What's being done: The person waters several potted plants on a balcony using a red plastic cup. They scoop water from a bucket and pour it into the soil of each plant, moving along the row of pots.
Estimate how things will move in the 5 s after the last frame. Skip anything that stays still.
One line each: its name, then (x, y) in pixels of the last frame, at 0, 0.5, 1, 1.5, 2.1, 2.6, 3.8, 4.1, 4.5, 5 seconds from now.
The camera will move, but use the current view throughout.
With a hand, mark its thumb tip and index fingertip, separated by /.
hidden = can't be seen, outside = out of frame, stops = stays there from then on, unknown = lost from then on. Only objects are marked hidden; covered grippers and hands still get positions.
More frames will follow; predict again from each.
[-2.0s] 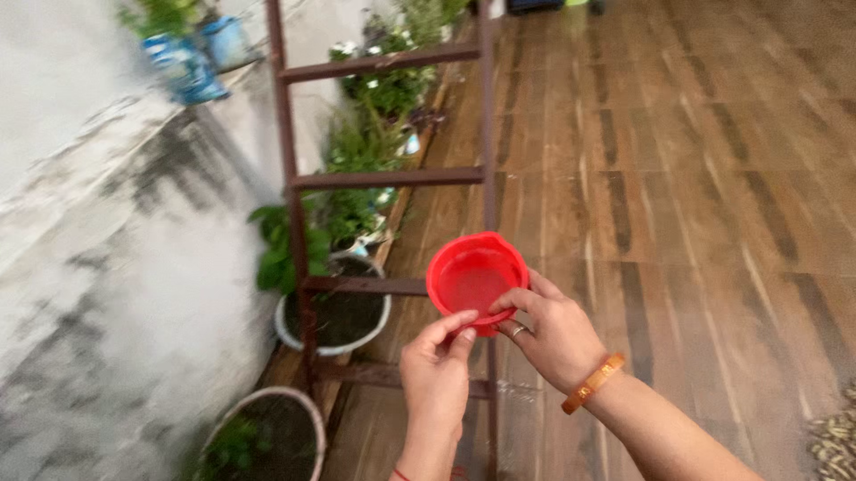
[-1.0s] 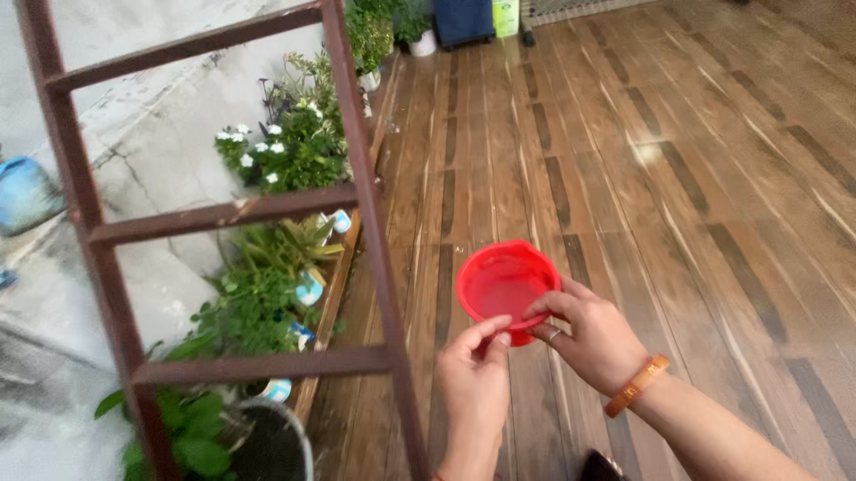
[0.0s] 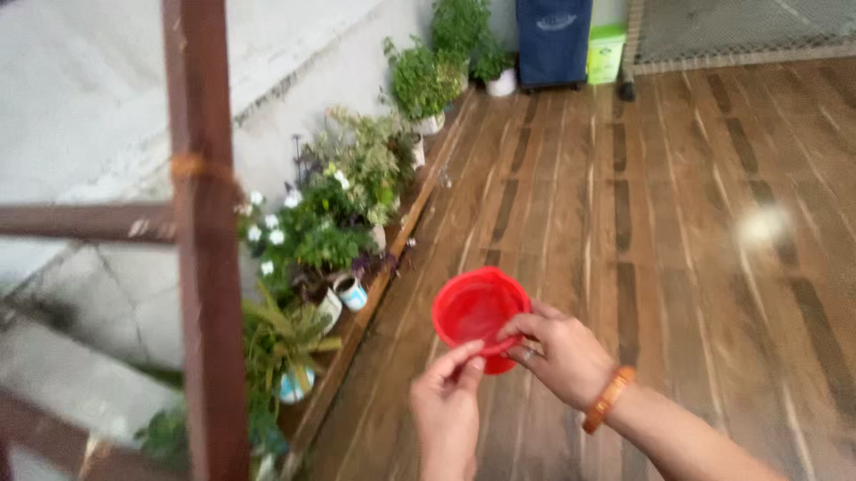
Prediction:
red plastic cup: (481, 315) (494, 181) (470, 137) (454, 101) (442, 73) (410, 61) (365, 57) (364, 53) (369, 55) (371, 58)
left hand: (478, 360)/(480, 343) (493, 211)/(491, 201) (471, 175)/(467, 172) (458, 133)/(454, 126) (447, 91)/(443, 90) (417, 71)/(405, 72) (346, 93)/(346, 88) (342, 90)/(343, 86) (337, 80)/(338, 81) (338, 84)/(338, 92)
right hand: (513, 351)/(502, 331) (517, 199)/(511, 187) (497, 131)/(490, 123) (473, 100)/(467, 89) (456, 74)/(453, 65) (422, 63)/(421, 59) (371, 60)/(374, 57) (370, 54)/(369, 53) (374, 57)/(374, 54) (376, 60)/(376, 58)

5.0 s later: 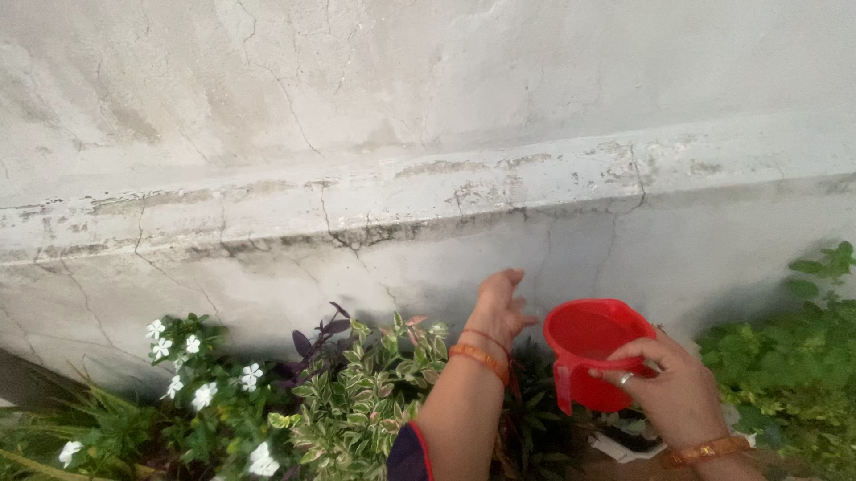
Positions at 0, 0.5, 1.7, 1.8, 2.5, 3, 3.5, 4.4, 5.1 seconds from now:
red plastic cup: (598, 350) (589, 352) (622, 349) (620, 350) (609, 355) (613, 341) (533, 346) (350, 367) (308, 338)
left hand: (513, 280)/(514, 283) (536, 300)/(553, 298) (545, 294)/(558, 294) (548, 294)/(558, 299) (553, 315)/(568, 311) (536, 292)/(543, 300) (497, 319)/(507, 306) (303, 334)/(318, 328) (298, 316)/(325, 305)
right hand: (599, 372)/(612, 366) (594, 371)/(605, 358) (626, 366)/(634, 357) (620, 364)/(633, 356) (610, 371)/(624, 362) (620, 363)/(627, 350) (539, 370)/(549, 355) (338, 410)/(378, 326) (296, 372)/(332, 296)

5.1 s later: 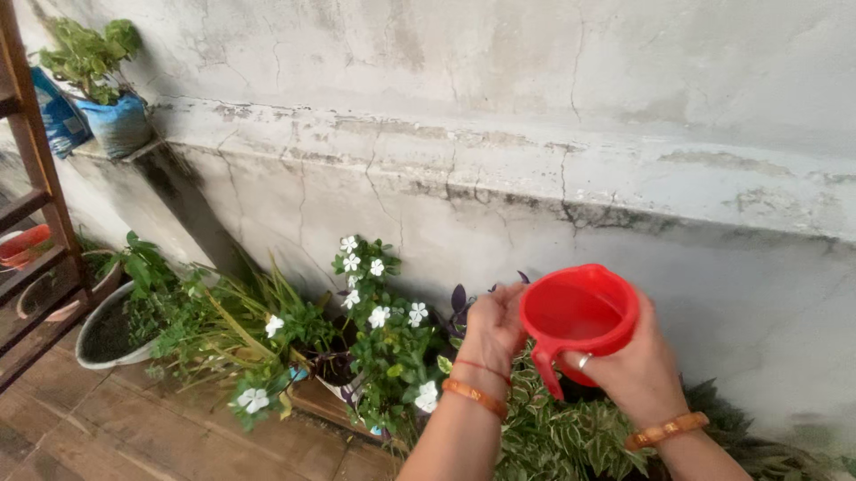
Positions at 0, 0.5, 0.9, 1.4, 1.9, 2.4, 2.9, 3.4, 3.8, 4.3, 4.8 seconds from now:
red plastic cup: (579, 319) (614, 327) (576, 316) (586, 315) (597, 315) (593, 310) (642, 306) (625, 316) (596, 320) (629, 313) (617, 308)
left hand: (499, 287)/(527, 283) (507, 280)/(520, 283) (508, 292)/(526, 290) (499, 285)/(515, 279) (517, 287)/(530, 283) (528, 290)/(535, 291) (548, 279)/(558, 275) (542, 281)/(556, 285) (536, 300)/(547, 300) (539, 302)/(552, 304) (479, 326)/(485, 321)
right hand: (562, 352)/(615, 282) (601, 355)/(654, 292) (557, 353)/(601, 279) (576, 339)/(618, 281) (584, 344)/(636, 283) (576, 345)/(627, 274) (627, 327)/(674, 282) (611, 344)/(661, 285) (581, 354)/(630, 287) (615, 331)/(652, 287) (599, 331)/(640, 277)

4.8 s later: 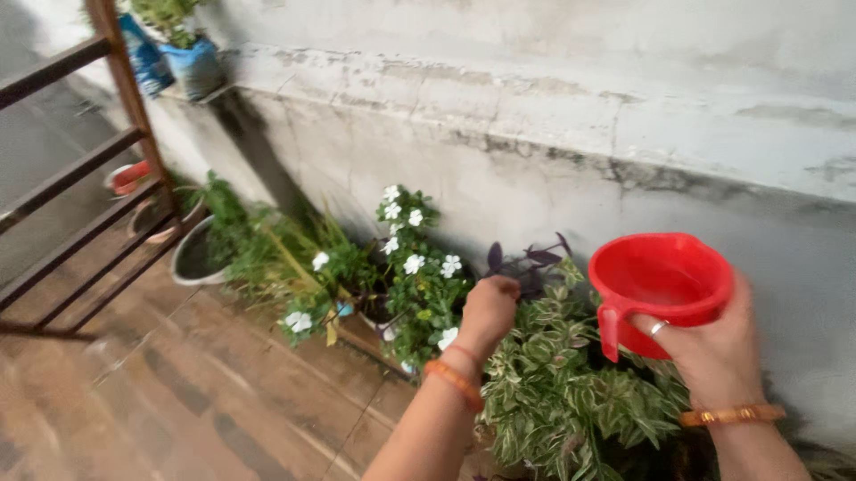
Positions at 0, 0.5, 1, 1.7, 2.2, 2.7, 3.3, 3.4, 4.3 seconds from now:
red plastic cup: (659, 290) (533, 288) (377, 297) (350, 242) (352, 195) (355, 181) (350, 190) (354, 189) (364, 194)
left hand: (508, 295)/(516, 291) (348, 343)/(358, 330) (250, 338)/(265, 326) (321, 250)/(330, 262) (349, 203)/(350, 213) (350, 180)/(354, 188) (338, 189)/(344, 198) (344, 188)/(349, 196) (352, 188)/(359, 198)
right hand: (634, 313)/(694, 258) (515, 319)/(556, 252) (366, 324)/(398, 263) (356, 257)/(379, 218) (430, 209)/(418, 208) (442, 207)/(430, 200) (453, 199)/(445, 204) (452, 205)/(445, 210) (469, 207)/(465, 203)

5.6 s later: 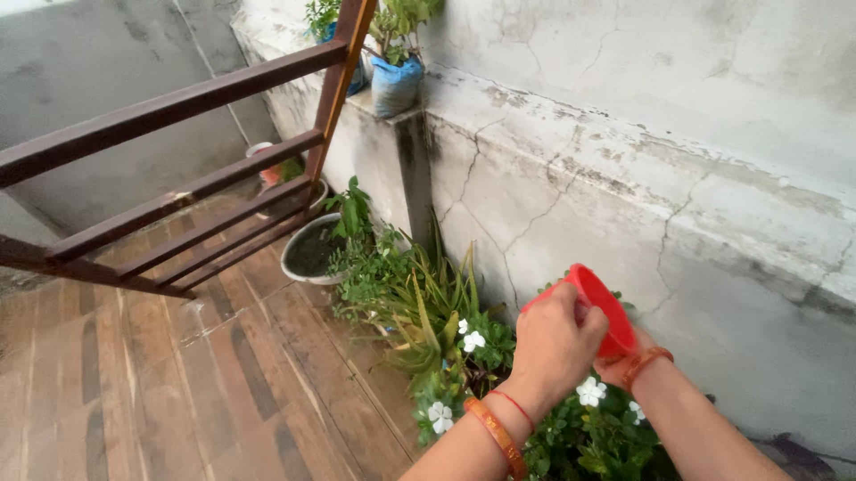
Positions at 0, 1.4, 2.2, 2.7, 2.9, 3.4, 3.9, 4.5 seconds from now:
red plastic cup: (591, 313) (577, 276) (509, 247) (520, 234) (538, 240) (547, 259) (537, 256) (518, 245)
left hand: (596, 311)/(582, 312) (544, 270)/(538, 283) (495, 254)/(502, 255) (504, 253)/(517, 252) (514, 241)/(507, 243) (526, 235)/(529, 239) (521, 242)/(533, 247) (531, 255)/(539, 258)
right hand: (596, 298)/(578, 295) (550, 316)/(589, 252) (500, 284)/(538, 207) (493, 264)/(558, 208) (507, 267)/(578, 224) (516, 281)/(590, 243) (507, 280)/(576, 235) (497, 276)/(547, 218)

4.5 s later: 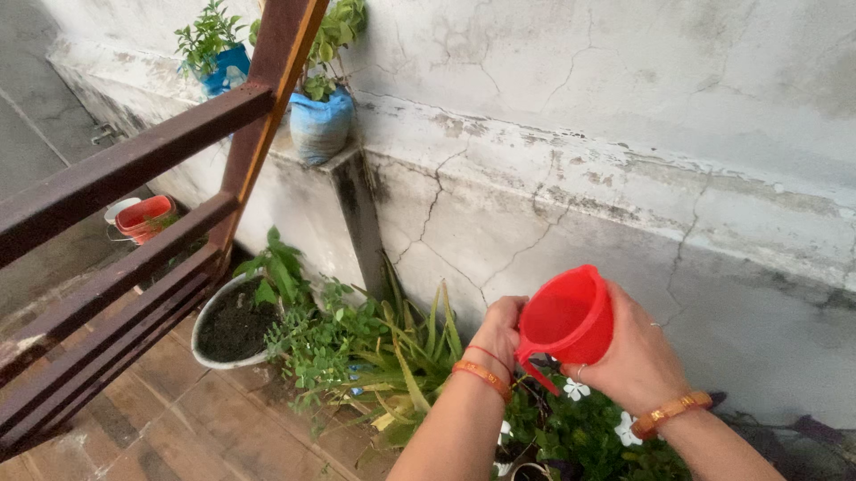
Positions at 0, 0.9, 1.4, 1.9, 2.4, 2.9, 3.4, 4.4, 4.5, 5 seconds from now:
red plastic cup: (567, 321) (671, 382) (674, 376) (628, 365) (615, 347) (618, 355) (489, 305) (457, 272) (451, 278) (420, 278)
left hand: (529, 296)/(539, 298) (522, 285)/(529, 281) (524, 300)/(540, 296) (547, 322)/(551, 326) (544, 325)/(556, 325) (528, 336)/(530, 342) (446, 300)/(470, 295) (387, 294)/(395, 297) (395, 287)/(401, 287) (403, 287)/(404, 287)
right hand: (556, 365)/(590, 281) (639, 410)/(692, 353) (643, 402)/(690, 346) (611, 405)/(652, 329) (597, 385)/(635, 310) (600, 395)/(645, 325) (487, 347)/(507, 264) (450, 312)/(482, 230) (449, 320)/(470, 234) (430, 317)/(432, 226)

